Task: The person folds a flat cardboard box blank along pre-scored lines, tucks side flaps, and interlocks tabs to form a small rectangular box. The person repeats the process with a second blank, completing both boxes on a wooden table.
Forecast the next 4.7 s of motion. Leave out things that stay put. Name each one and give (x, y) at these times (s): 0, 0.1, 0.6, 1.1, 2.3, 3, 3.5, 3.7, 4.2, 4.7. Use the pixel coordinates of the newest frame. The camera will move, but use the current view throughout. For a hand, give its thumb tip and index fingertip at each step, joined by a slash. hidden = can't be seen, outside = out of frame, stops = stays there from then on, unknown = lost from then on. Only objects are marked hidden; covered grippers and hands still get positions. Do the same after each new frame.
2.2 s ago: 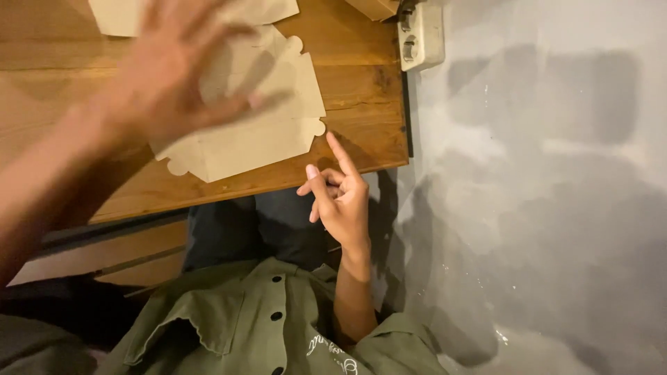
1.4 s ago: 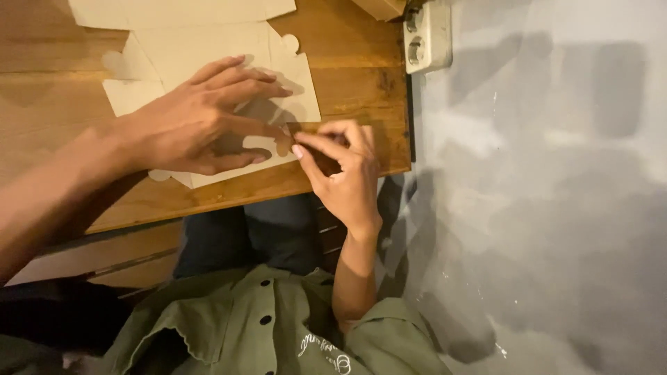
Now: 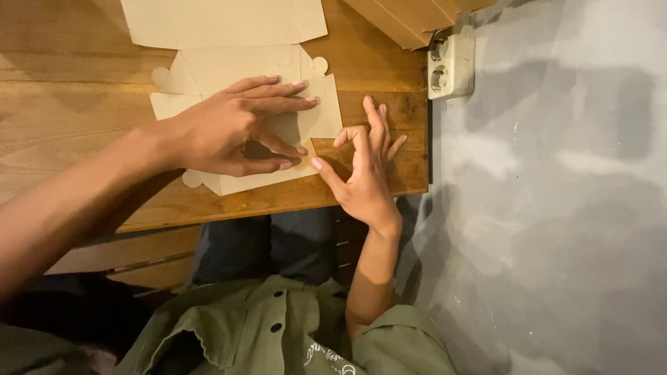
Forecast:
flat die-cut cardboard box blank: (240, 66) (240, 65) (241, 66) (240, 64) (238, 63) (237, 62) (236, 63) (236, 65) (245, 78) (238, 81)
left hand: (284, 167)/(300, 161) (284, 167)/(300, 161) (285, 168)/(298, 161) (285, 168)/(297, 160) (285, 168)/(299, 159) (280, 173)/(298, 158) (278, 174)/(297, 160) (281, 173)/(298, 160) (184, 145)/(178, 150) (204, 202)/(188, 177)
right hand: (316, 158)/(338, 150) (318, 161)/(338, 153) (318, 151)/(339, 145) (314, 140)/(341, 135) (318, 159)/(331, 131) (305, 135)/(329, 121) (312, 161)/(320, 126) (311, 160)/(317, 129) (307, 142)/(327, 153) (277, 168)/(262, 166)

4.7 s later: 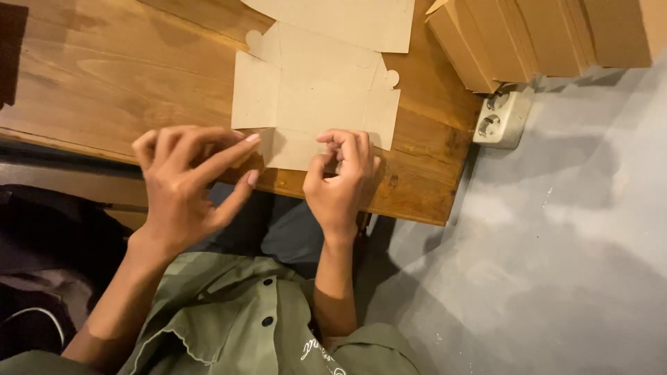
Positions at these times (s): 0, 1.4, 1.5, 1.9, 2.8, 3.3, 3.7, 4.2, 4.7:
flat die-cut cardboard box blank: (325, 65) (332, 56) (331, 55) (337, 53) (334, 52) (334, 54) (333, 59) (336, 64) (331, 67)
left hand: (257, 164)/(254, 135) (276, 154)/(276, 107) (273, 158)/(275, 114) (278, 137)/(281, 94) (277, 131)/(295, 99) (274, 157)/(295, 125) (265, 160)/(280, 145) (275, 146)/(261, 145) (300, 147)/(287, 126)
right hand: (331, 155)/(319, 149) (293, 145)/(316, 150) (293, 145)/(316, 150) (294, 144)/(317, 150) (294, 145)/(316, 151) (306, 148)/(319, 151) (385, 167)/(364, 156) (391, 164)/(386, 157) (382, 159)/(386, 145)

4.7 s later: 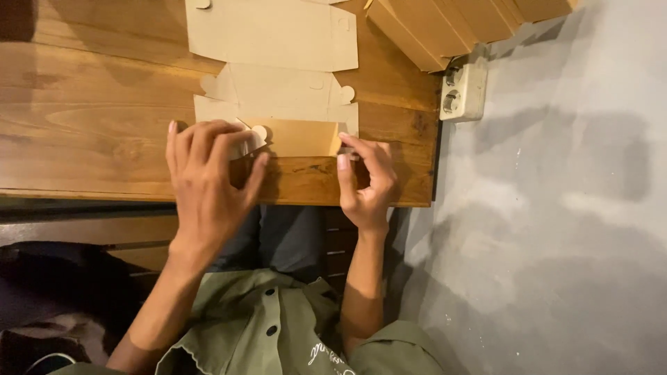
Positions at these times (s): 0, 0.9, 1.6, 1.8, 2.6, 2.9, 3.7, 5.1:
left hand: (265, 155)/(248, 138) (329, 187)/(317, 139) (330, 186)/(317, 137) (330, 186)/(317, 137) (276, 190)/(238, 124) (249, 153)/(209, 91) (237, 119)/(189, 51) (244, 139)/(199, 81)
right hand: (343, 152)/(345, 138) (334, 123)/(348, 107) (330, 143)/(352, 103) (330, 143)/(352, 103) (279, 118)/(294, 115) (257, 128)/(291, 114) stops

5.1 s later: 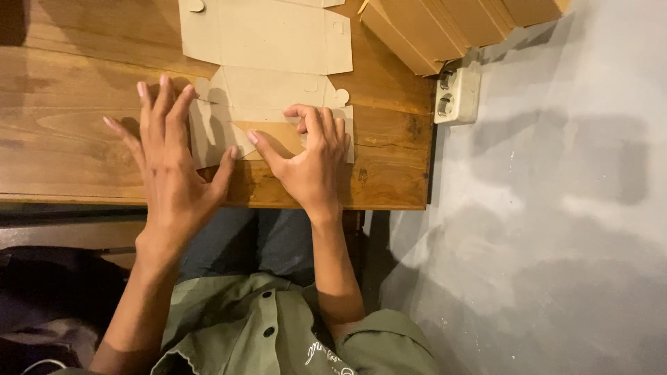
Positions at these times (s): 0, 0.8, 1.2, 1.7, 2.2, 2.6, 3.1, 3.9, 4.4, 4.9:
flat die-cut cardboard box blank: (271, 77) (273, 76) (280, 76) (286, 95) (286, 128) (306, 142) (284, 130) (269, 132) stops
left hand: (235, 143)/(189, 85) (239, 128)/(212, 76) (231, 154)/(246, 121) (268, 207)/(284, 205) (327, 236)/(337, 233) (291, 191)/(301, 155) (272, 172)/(284, 131) (311, 179)/(296, 114) stops
right hand: (251, 135)/(285, 122) (260, 133)/(286, 122) (344, 160)/(358, 129) (386, 183)/(389, 178) (365, 202)/(361, 197) (400, 176)/(397, 184) (362, 164)/(347, 128) (328, 174)/(340, 165) (327, 155)/(336, 164) (334, 97)/(340, 108)

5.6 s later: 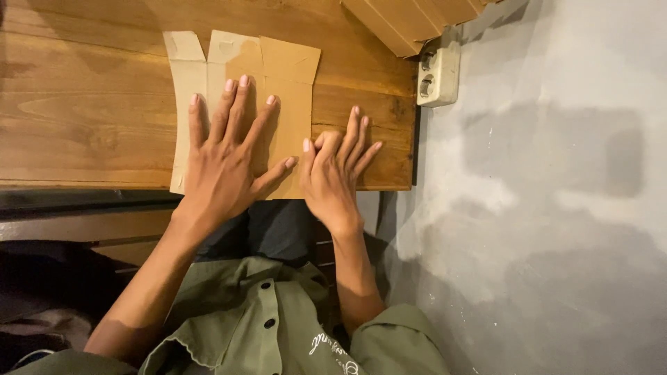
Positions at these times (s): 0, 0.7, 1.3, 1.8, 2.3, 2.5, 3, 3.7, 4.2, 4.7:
flat die-cut cardboard box blank: (250, 115) (251, 116) (247, 118) (247, 120) (248, 116) (247, 114) (249, 116) (257, 117) (278, 117) (302, 123)
left hand: (295, 162)/(275, 94) (293, 162)/(274, 95) (293, 161)/(273, 94) (293, 164)/(274, 97) (293, 160)/(273, 93) (293, 160)/(274, 93) (296, 156)/(233, 73) (294, 162)/(280, 99) (358, 172)/(347, 100) (297, 144)/(272, 90)
right hand: (310, 145)/(317, 152) (312, 102)/(320, 110) (310, 106)/(326, 103) (308, 177)/(323, 163) (304, 148)/(331, 136) (306, 106)/(332, 100) (312, 102)/(333, 87) (321, 150)/(314, 122) (311, 162)/(334, 118) (398, 154)/(406, 120)

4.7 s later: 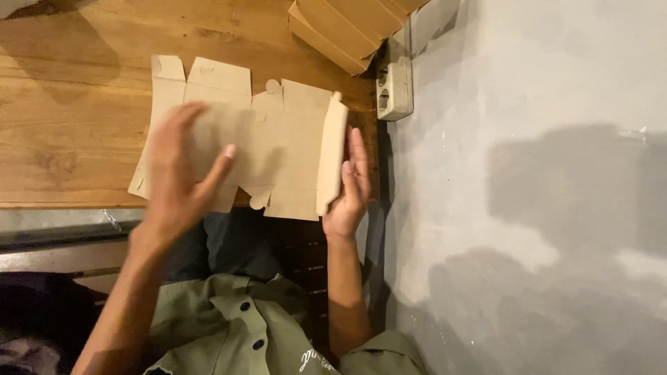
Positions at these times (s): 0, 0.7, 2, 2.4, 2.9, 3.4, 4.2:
flat die-cut cardboard box blank: (250, 141) (217, 143) (213, 141) (248, 133) (265, 141) (272, 141) (272, 141)
left hand: (234, 156)/(208, 108) (171, 167)/(131, 118) (137, 183)/(113, 131) (189, 169)/(220, 148) (240, 176)/(248, 160) (231, 134)/(203, 83) (231, 165)/(195, 112)
right hand: (347, 164)/(357, 132) (310, 159)/(319, 123) (213, 174)/(221, 136) (278, 163)/(290, 134) (282, 164)/(288, 136) (259, 164)/(273, 126) unknown

